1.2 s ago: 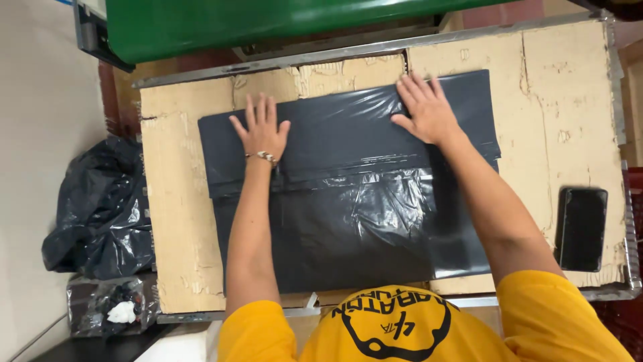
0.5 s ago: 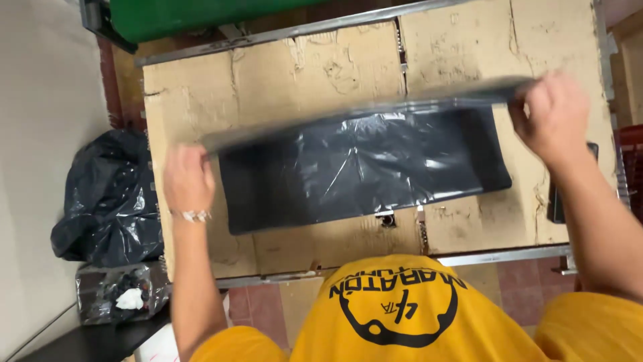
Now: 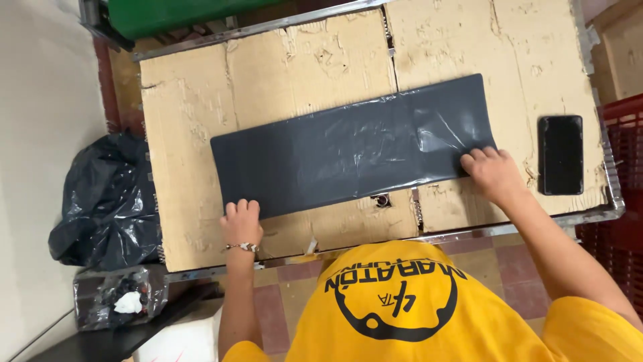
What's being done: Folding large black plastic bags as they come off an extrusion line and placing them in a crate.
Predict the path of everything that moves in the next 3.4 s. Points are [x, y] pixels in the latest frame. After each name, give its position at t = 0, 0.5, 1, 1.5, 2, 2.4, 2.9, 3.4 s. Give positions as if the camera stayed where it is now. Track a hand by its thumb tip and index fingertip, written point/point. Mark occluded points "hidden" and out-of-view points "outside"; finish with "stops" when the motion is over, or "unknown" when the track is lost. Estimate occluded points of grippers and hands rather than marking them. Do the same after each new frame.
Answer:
large black plastic bag: [354, 150] [358, 149] [356, 151] [361, 154] [385, 181] [426, 142] [420, 146] [510, 178]
left hand: [260, 218]/[257, 212] [301, 191]/[274, 171] [310, 148]/[282, 123] [309, 213]/[305, 211] [352, 150]/[358, 177] [352, 159]/[348, 156] [366, 141]/[349, 140] [497, 174]/[499, 163]
right hand: [461, 174]/[465, 166] [402, 170]/[420, 134] [388, 123]/[408, 87] [317, 230]/[310, 188] [385, 241]/[370, 234] [441, 188]/[419, 187] [434, 209]/[433, 208] [558, 206]/[622, 171]

